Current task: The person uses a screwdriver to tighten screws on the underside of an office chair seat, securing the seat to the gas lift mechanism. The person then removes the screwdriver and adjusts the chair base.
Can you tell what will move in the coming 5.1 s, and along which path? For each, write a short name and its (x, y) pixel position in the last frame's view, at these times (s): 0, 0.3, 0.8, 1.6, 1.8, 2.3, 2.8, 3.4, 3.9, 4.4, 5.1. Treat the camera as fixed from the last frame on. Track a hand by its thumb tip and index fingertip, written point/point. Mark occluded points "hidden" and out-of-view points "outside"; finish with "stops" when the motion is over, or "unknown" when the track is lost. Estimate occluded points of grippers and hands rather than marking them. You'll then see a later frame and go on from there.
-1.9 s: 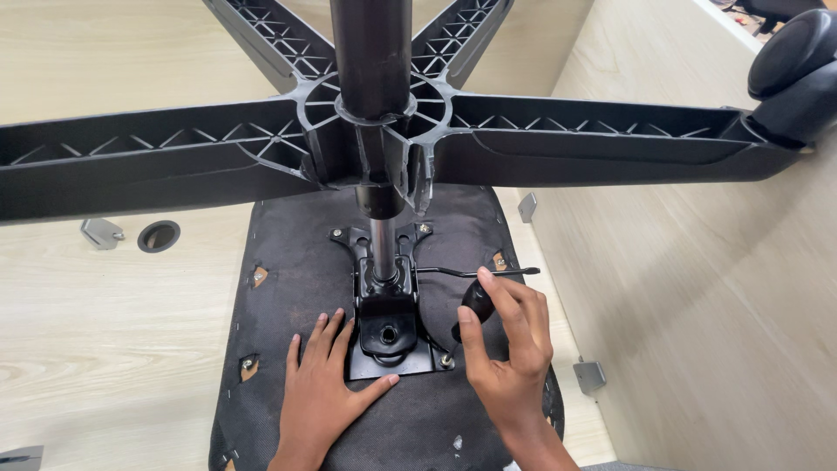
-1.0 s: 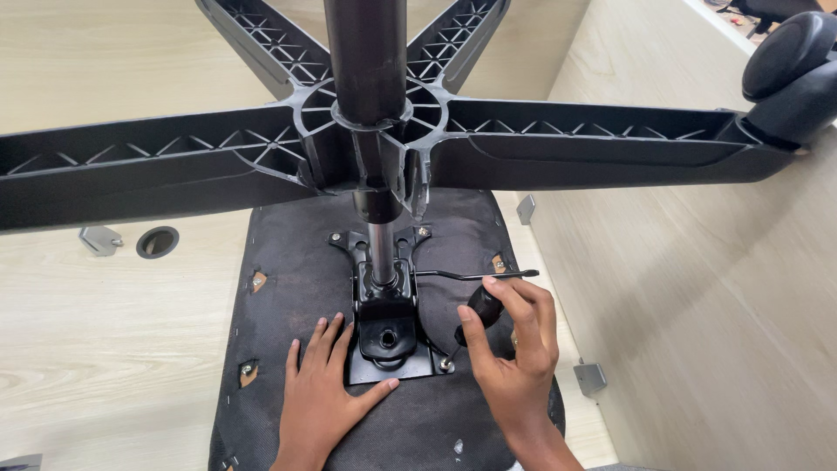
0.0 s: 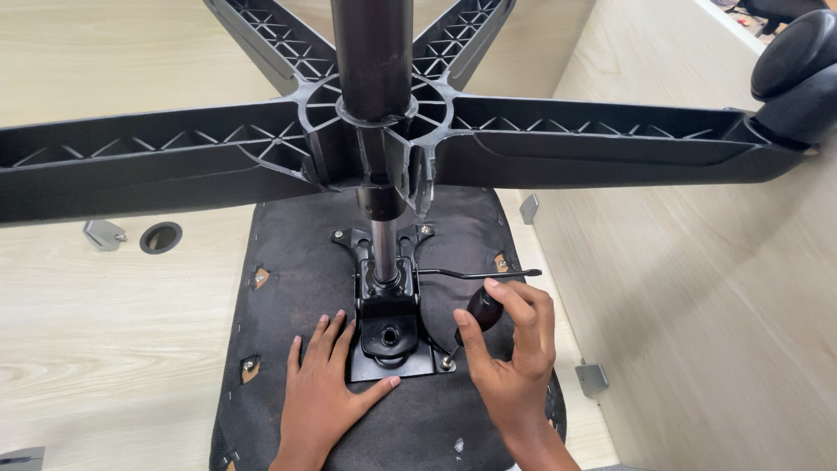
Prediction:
right hand: (461, 314)/(491, 281) (478, 312)/(486, 277) (469, 313)/(483, 280) (469, 309)/(485, 277) (475, 312)/(487, 272) (470, 313)/(482, 278) (476, 309)/(484, 276) (478, 308)/(497, 277) (479, 313)/(485, 284) (464, 305)/(484, 281) (483, 311)/(486, 279)

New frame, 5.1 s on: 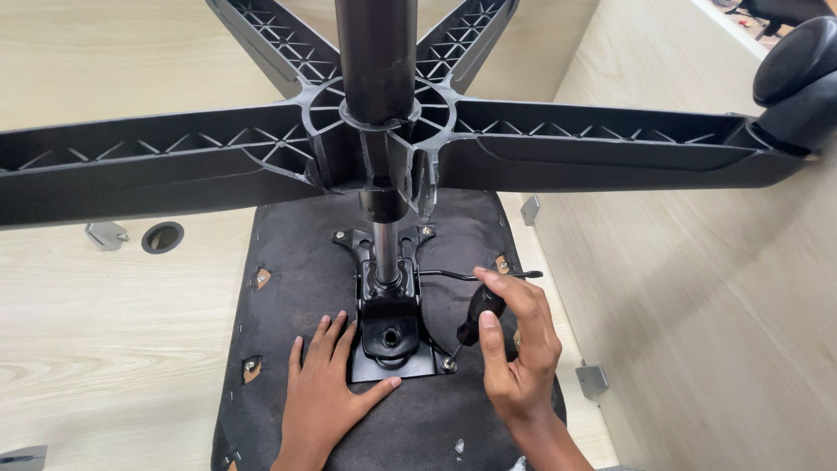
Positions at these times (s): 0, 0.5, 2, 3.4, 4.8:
black-handled screwdriver: (479, 315) (472, 318) (478, 320) (504, 319) (512, 324)
left hand: (399, 382)/(351, 320) (399, 383)/(351, 319) (399, 382)/(352, 321) (458, 371)/(451, 358) (453, 377)/(452, 360)
right hand: (485, 313)/(488, 281) (486, 313)/(487, 281) (476, 315)/(490, 285) (515, 304)/(540, 276) (539, 292)/(564, 262)

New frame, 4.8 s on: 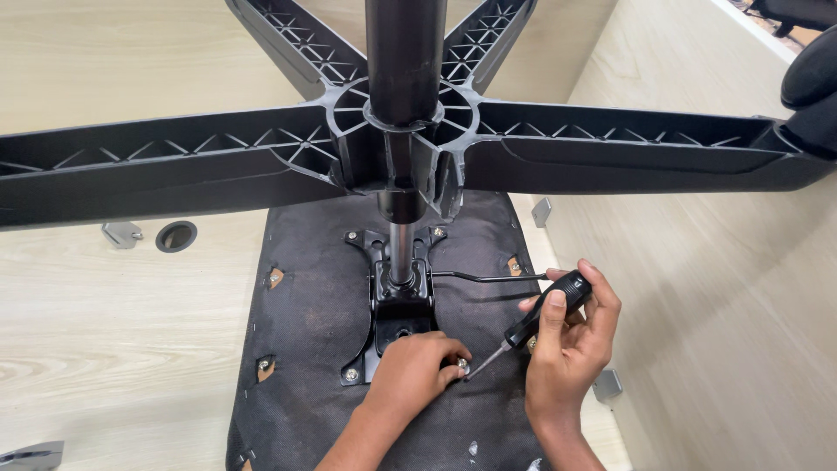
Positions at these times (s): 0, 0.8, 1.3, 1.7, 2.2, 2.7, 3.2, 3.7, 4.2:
black-handled screwdriver: (528, 323) (528, 323) (528, 323) (529, 325) (530, 326) (528, 327) (522, 316) (523, 318) (498, 317)
right hand: (557, 292)/(581, 262) (553, 294)/(576, 263) (554, 294)/(578, 264) (555, 296)/(582, 266) (557, 297)/(579, 267) (555, 298)/(578, 268) (538, 296)/(572, 270) (534, 302)/(564, 272) (503, 304)/(520, 268)

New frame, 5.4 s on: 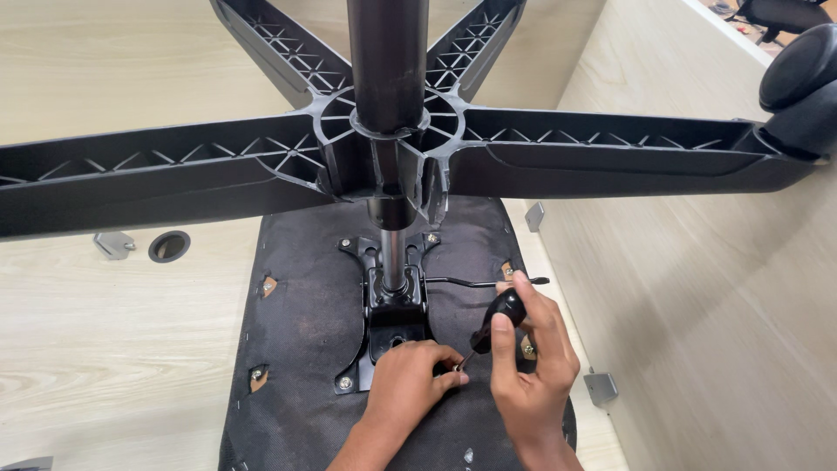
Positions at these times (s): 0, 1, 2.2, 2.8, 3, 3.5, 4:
black-handled screwdriver: (492, 326) (483, 329) (477, 333) (513, 329) (512, 327) (463, 332) (407, 339)
silver screw: (459, 369) (459, 370) (460, 369) (459, 365) (457, 361) (386, 416) (369, 415)
left hand: (467, 382)/(457, 364) (469, 387)/(456, 366) (465, 385)/(458, 364) (466, 374)/(450, 365) (459, 373)/(450, 362) (388, 428)/(387, 405) (354, 398)/(340, 368)
right hand: (499, 315)/(514, 277) (487, 329)/(493, 295) (484, 330)/(485, 292) (523, 313)/(546, 277) (520, 310)/(550, 275) (463, 317)/(487, 281) (405, 332)/(424, 300)

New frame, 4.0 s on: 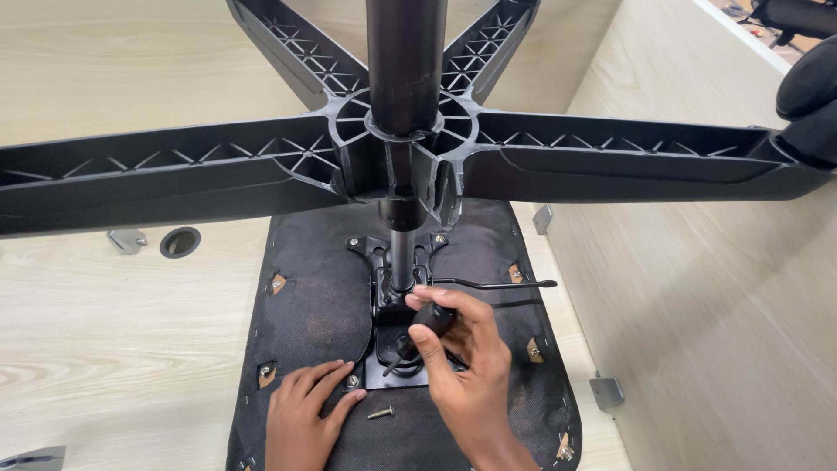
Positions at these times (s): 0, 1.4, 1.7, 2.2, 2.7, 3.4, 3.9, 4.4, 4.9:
black-handled screwdriver: (417, 336) (364, 340) (362, 341) (354, 346) (346, 347) (348, 350) (351, 345) (356, 335) (360, 330)
left hand: (361, 394)/(348, 364) (351, 384)/(344, 372) stops
right hand: (416, 329)/(435, 297) (346, 347)/(361, 315) (342, 350)/(354, 317) (334, 359)/(348, 324) (331, 363)/(327, 328) (336, 365)/(335, 334) (330, 358)/(333, 326) (338, 352)/(341, 312) (343, 339)/(349, 308)

